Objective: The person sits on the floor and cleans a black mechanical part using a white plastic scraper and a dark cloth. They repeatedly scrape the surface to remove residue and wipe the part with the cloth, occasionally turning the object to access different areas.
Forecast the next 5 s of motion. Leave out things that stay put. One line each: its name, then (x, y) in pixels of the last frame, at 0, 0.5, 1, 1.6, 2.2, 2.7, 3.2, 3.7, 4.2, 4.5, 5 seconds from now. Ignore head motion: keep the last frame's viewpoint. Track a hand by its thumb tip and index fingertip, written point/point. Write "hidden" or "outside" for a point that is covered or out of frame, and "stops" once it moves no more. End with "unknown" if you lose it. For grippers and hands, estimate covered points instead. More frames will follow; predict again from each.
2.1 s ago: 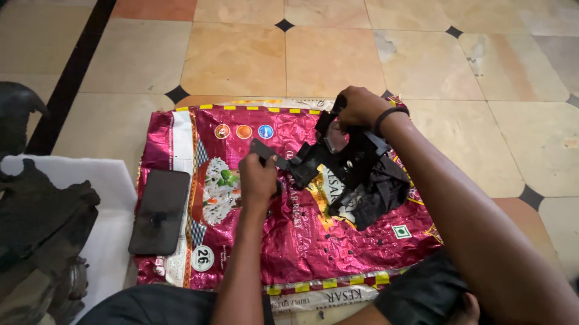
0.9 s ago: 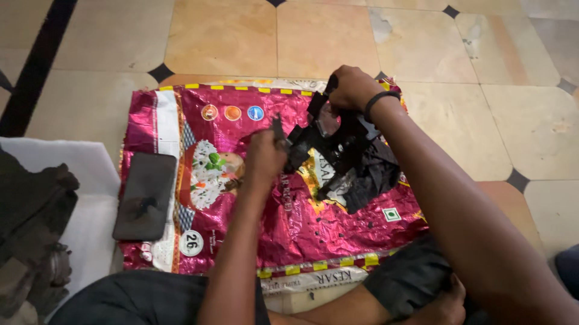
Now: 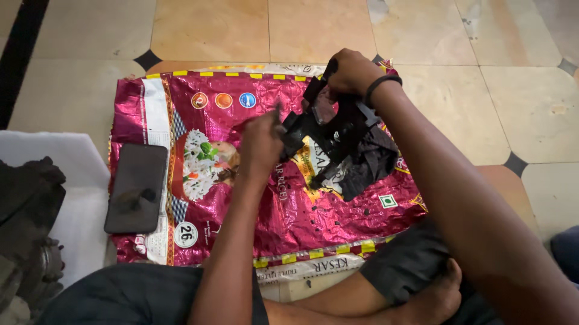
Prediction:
flat pale scraper: (278, 122) (259, 113) (266, 122) (278, 122) (262, 117) (309, 131) (297, 128) (304, 130) (302, 131) (297, 128) (308, 133)
left hand: (273, 122)/(274, 121) (261, 113)/(258, 113) (268, 124)/(268, 121) (273, 125)/(273, 124) (270, 125)/(267, 123) (323, 132)/(322, 129) (314, 131)/(313, 132) (320, 137)/(322, 139) (320, 137)/(321, 140) (309, 131)/(309, 135) (317, 141)/(317, 138)

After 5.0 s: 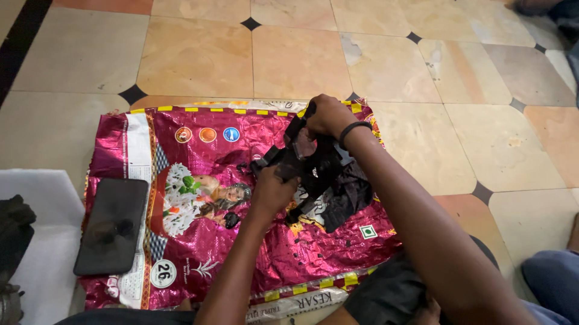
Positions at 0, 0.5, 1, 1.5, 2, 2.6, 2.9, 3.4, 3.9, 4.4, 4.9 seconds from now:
flat pale scraper: (288, 171) (286, 163) (292, 168) (285, 164) (280, 160) (276, 161) (278, 167) (286, 156) (290, 159) (286, 165) (291, 166)
left hand: (297, 178)/(297, 175) (295, 168)/(293, 165) (301, 174)/(300, 166) (292, 166)/(296, 174) (288, 162)/(297, 172) (284, 163)/(293, 173) (285, 168)/(291, 177) (296, 162)/(297, 165) (297, 171)/(294, 169) (299, 175)/(295, 178) (305, 182)/(302, 179)
right hand: (312, 135)/(314, 114) (311, 128)/(312, 112) (311, 129)/(312, 113) (310, 128)/(312, 113) (309, 129)/(311, 113) (308, 129)/(312, 111) (307, 119)/(311, 109) (301, 117)/(309, 109) (307, 120)/(311, 115) (309, 136)/(312, 115) (309, 138)/(312, 113)

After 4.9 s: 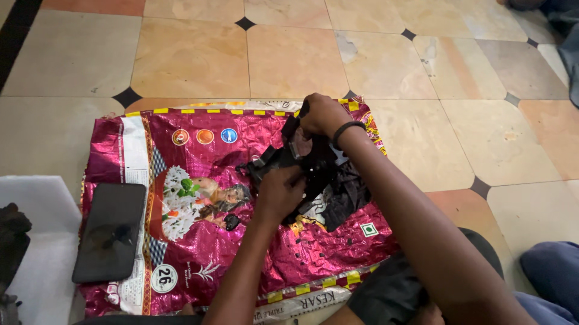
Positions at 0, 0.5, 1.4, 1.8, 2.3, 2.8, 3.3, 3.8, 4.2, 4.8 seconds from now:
black mechanical part: (310, 163) (311, 165) (328, 131) (334, 136) (339, 136) (334, 127) stops
flat pale scraper: (289, 163) (290, 162) (275, 148) (286, 161) (273, 155) (269, 144) (274, 143) (286, 142) (260, 129) (262, 129)
dark cloth: (346, 199) (346, 199) (346, 199) (346, 199) (346, 199) (353, 167) (316, 145) (330, 164) (362, 169) (357, 135)
left hand: (304, 179)/(301, 176) (301, 174)/(299, 173) (287, 147)/(293, 154) (297, 159)/(302, 167) (285, 154)/(288, 163) (283, 144)/(288, 152) (295, 133)/(300, 146) (308, 140)/(313, 149) (267, 120)/(274, 137) (264, 126)/(273, 133)
right hand: (306, 135)/(309, 110) (307, 134)/(309, 114) (358, 125)/(360, 118) (360, 137)/(355, 139) (369, 135)/(377, 132) (382, 184)/(380, 163) (303, 159)/(318, 121) (341, 169)/(329, 141) (363, 167)/(368, 148) (363, 118)/(367, 111)

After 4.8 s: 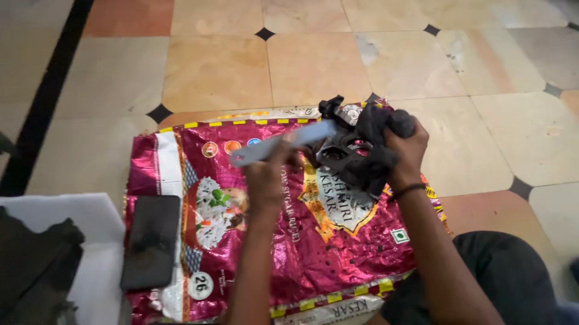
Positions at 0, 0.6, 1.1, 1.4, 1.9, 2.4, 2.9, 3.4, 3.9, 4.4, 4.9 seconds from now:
black mechanical part: (341, 149) (341, 149) (341, 149) (341, 149) (341, 149) (341, 149) (341, 149) (341, 149) (353, 144) stops
flat pale scraper: (282, 144) (218, 174) stops
dark cloth: (380, 144) (372, 168) (358, 171) (352, 165) (344, 169) (364, 159) (363, 170) (339, 174) (384, 167) (378, 178) (367, 173)
left hand: (284, 141)/(294, 148) (306, 145)/(297, 138) (322, 157)/(317, 149) (306, 144)/(307, 134) (312, 143)/(302, 130) (363, 170)/(345, 143) (349, 179)/(352, 159) (333, 152)/(315, 135) (350, 175)/(347, 148) (361, 172)/(365, 158) (355, 182)/(359, 170)
right hand: (386, 125)/(390, 118) (407, 125)/(370, 140) (371, 163)/(368, 170) (382, 174)/(376, 171) (366, 164)/(365, 157) (373, 141)/(352, 147) (385, 128)/(352, 121) (338, 173)/(326, 166) (385, 138)/(399, 126) (404, 122)/(385, 129) (393, 126)/(377, 141)

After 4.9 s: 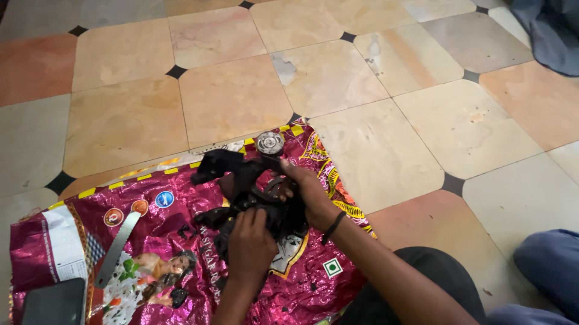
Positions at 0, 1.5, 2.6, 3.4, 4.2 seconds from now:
black mechanical part: (258, 188) (242, 203) (247, 207) (243, 204) (236, 194)
flat pale scraper: (118, 248) (118, 248) (121, 237) hidden (243, 259)
dark cloth: (240, 237) (217, 269) (230, 273) stops
left hand: (262, 229)/(263, 216) (256, 232)/(256, 224) (125, 245)/(107, 230) (228, 249)/(231, 244) (248, 236)/(252, 243)
right hand: (285, 162)/(275, 180) (276, 169)/(269, 182) (285, 166)/(282, 180) (282, 164)/(272, 179) (269, 165)/(267, 186)

